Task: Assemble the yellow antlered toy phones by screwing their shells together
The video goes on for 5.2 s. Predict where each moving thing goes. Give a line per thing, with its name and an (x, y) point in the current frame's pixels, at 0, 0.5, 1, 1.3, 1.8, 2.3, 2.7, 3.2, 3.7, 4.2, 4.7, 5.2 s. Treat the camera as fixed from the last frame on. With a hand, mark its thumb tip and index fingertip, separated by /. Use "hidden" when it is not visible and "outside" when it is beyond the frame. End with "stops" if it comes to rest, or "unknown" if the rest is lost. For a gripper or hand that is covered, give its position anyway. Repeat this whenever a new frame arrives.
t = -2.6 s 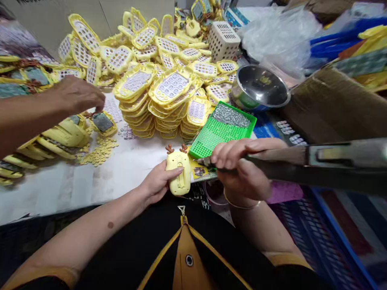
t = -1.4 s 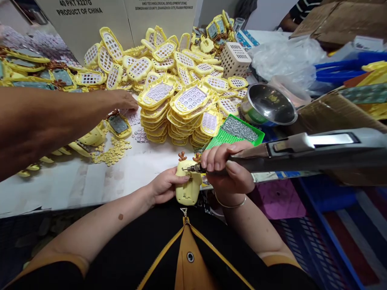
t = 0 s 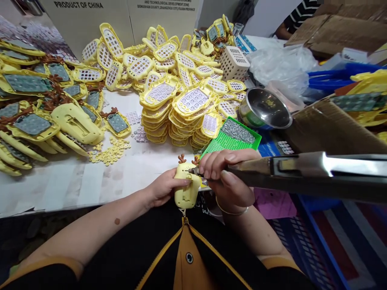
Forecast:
yellow antlered toy phone: (187, 185) (188, 188) (187, 187) (185, 171) stops
gray electric screwdriver: (293, 173) (269, 173) (353, 203) (376, 187) (338, 165) (360, 189) (332, 213) (309, 202) (382, 188) (332, 163) (352, 214) (310, 235)
left hand: (194, 182)/(194, 174) (197, 183)/(198, 177) (196, 180)/(196, 172) (187, 167)/(187, 159) (190, 168)/(187, 157) (186, 165)/(184, 156) (187, 165)/(184, 157) (190, 166)/(186, 158) (189, 165)/(185, 157) (189, 165)/(184, 155) (187, 164)/(183, 156) (187, 165)/(184, 158)
right hand: (222, 175)/(232, 164) (191, 179)/(198, 173) (218, 188)/(227, 178) (269, 165)/(285, 162) (261, 157)/(269, 152) (276, 174)/(289, 168) (244, 199)/(258, 190) (216, 193)/(227, 189) (281, 172)/(291, 169) (261, 156)/(267, 152) (268, 195)/(282, 186) (209, 207)/(220, 207)

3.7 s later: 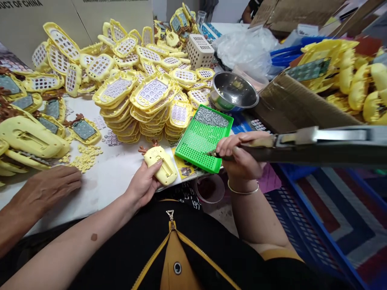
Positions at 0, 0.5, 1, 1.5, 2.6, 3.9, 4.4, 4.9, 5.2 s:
yellow antlered toy phone: (160, 165) (160, 164) (160, 164) (159, 165) (108, 196) (128, 184) (138, 180) (148, 180) (146, 179)
gray electric screwdriver: (308, 146) (278, 135) (294, 174) (268, 197) (275, 133) stops
left hand: (163, 160)/(160, 153) (163, 160)/(159, 151) (161, 159)/(158, 152) (161, 160)/(159, 154) (74, 176)/(120, 180) (119, 195)/(126, 175) (127, 193)/(133, 169) (141, 191)/(141, 176) (139, 190)/(142, 174)
right hand: (232, 149)/(240, 144) (222, 138)/(227, 133) (218, 174)/(225, 162) (170, 197)/(171, 195) (162, 228)/(162, 202) (139, 192)/(134, 179) (151, 180)/(145, 171) (144, 187)/(144, 173) (143, 186)/(142, 172)

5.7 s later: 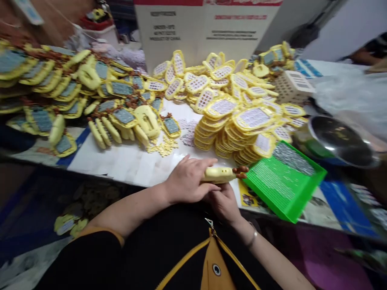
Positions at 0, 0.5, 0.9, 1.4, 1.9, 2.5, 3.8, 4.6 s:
yellow antlered toy phone: (216, 174) (190, 176) (69, 178) (94, 132) hidden hidden hidden hidden
yellow antlered back shell with circuit board: (125, 117) (125, 117) (125, 117) (125, 117) (185, 158) (189, 175) (182, 170) (195, 167)
yellow front shell with keypad: hidden hidden hidden hidden hidden hidden (215, 164) (231, 177)
left hand: (218, 188)/(221, 171) (186, 190)/(186, 169) (85, 172)/(81, 164) (121, 133)/(125, 120) (170, 167)/(183, 163) (190, 160)/(200, 157) (166, 143)/(206, 160) unknown
right hand: (207, 184)/(205, 173) (190, 196)/(186, 179) (186, 197)/(180, 190) (187, 194)/(181, 191) (199, 158)/(188, 154) (203, 173)/(195, 167) (221, 191)/(207, 186) (242, 193)/(221, 162)

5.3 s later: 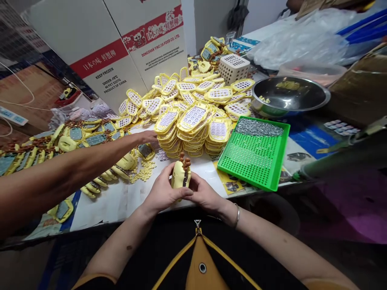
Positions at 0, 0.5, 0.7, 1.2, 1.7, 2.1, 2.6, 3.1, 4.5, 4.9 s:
yellow antlered back shell with circuit board: (179, 176) (185, 177) (184, 179) (187, 188) (183, 181) (186, 181) (183, 178) (193, 176) (184, 179) (184, 183)
yellow front shell with keypad: (187, 176) (193, 180) (191, 182) (194, 190) (186, 179) (188, 178) (185, 176) (192, 172) (183, 177) (183, 181)
left hand: (193, 191)/(183, 164) (197, 186)/(188, 162) (190, 179)/(187, 161) (196, 190)/(194, 170) (185, 181)/(178, 169) (187, 180)/(183, 172) (182, 177)/(180, 169) (185, 177)/(186, 166) (179, 187)/(179, 177) (178, 187)/(180, 177)
right hand: (182, 196)/(175, 169) (185, 194)/(178, 175) (188, 197)/(179, 176) (196, 207)/(180, 188) (189, 187)/(183, 177) (191, 183)/(184, 177) (189, 183)/(183, 171) (198, 179)/(193, 169) (186, 183)/(187, 170) (184, 183)/(185, 176)

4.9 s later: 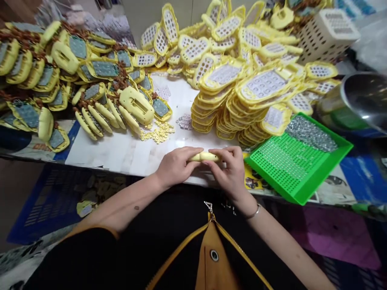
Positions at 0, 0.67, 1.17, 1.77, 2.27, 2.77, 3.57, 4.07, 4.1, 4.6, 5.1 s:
gray electric screwdriver: (376, 211) (376, 211) (376, 211) outside outside outside outside outside outside outside outside
yellow antlered back shell with circuit board: (203, 157) (205, 145) (188, 145) (237, 174) (240, 172) (240, 169) (234, 178) (233, 175) (233, 176) (234, 173) (236, 173)
yellow front shell with keypad: (203, 155) (206, 142) (191, 144) (238, 175) (241, 173) (241, 171) (235, 179) (234, 176) (234, 177) (235, 174) (237, 174)
left hand: (196, 159)/(201, 149) (198, 155)/(201, 145) (187, 139)/(198, 132) (252, 168)/(244, 161) (257, 167)/(244, 164) (253, 164)/(244, 161) (253, 174)/(244, 165) (252, 171)/(245, 164) (252, 171)/(245, 164) (250, 169)/(243, 160) (250, 169)/(243, 162)
right hand: (206, 158)/(209, 151) (217, 152)/(225, 138) (189, 163)/(191, 170) outside outside outside (326, 181)/(343, 166) (290, 176)/(309, 169) (301, 178)/(319, 169) outside (386, 167)/outside

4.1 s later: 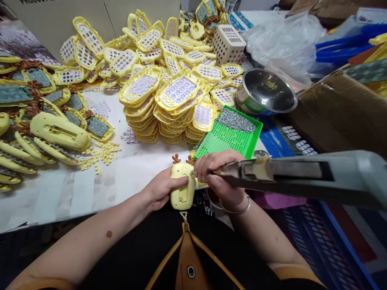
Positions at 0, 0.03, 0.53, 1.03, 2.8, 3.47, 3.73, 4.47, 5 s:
gray electric screwdriver: (296, 176) (303, 178) (370, 162) (351, 154) hidden (348, 158) (347, 156) (335, 223) (310, 225)
yellow antlered back shell with circuit board: (182, 185) (182, 186) (183, 182) (184, 182) (185, 187) (181, 172) stops
yellow front shell with keypad: (183, 186) (184, 187) (184, 183) (185, 182) (186, 188) (182, 173) stops
left hand: (194, 178)/(192, 169) (194, 178)/(192, 169) (193, 175)/(190, 166) (193, 175)/(190, 168) (195, 180)/(194, 172) (188, 174)/(181, 157) (188, 173)/(180, 157) (187, 171)/(179, 156) (188, 170)/(181, 157)
right hand: (205, 183)/(212, 174) (210, 184)/(216, 173) (276, 153)/(286, 146) (268, 150)/(274, 144) unknown

